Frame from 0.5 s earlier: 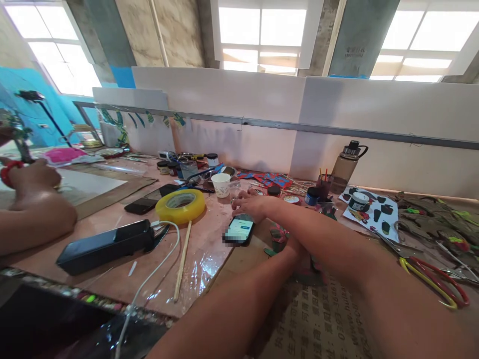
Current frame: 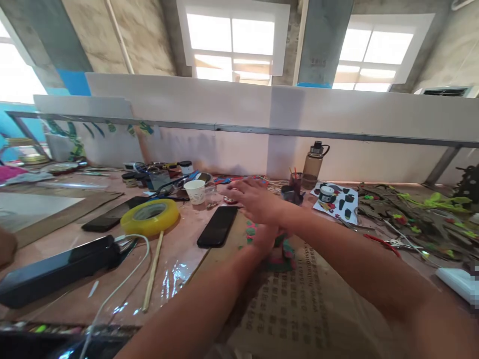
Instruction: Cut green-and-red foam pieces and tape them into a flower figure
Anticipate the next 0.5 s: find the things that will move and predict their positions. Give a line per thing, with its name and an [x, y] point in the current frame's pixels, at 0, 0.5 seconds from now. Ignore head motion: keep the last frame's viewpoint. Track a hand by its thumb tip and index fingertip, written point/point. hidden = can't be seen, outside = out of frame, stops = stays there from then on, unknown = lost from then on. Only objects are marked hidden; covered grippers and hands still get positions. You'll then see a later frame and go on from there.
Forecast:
right hand: [245, 206]/[221, 196] [308, 219]/[306, 214]

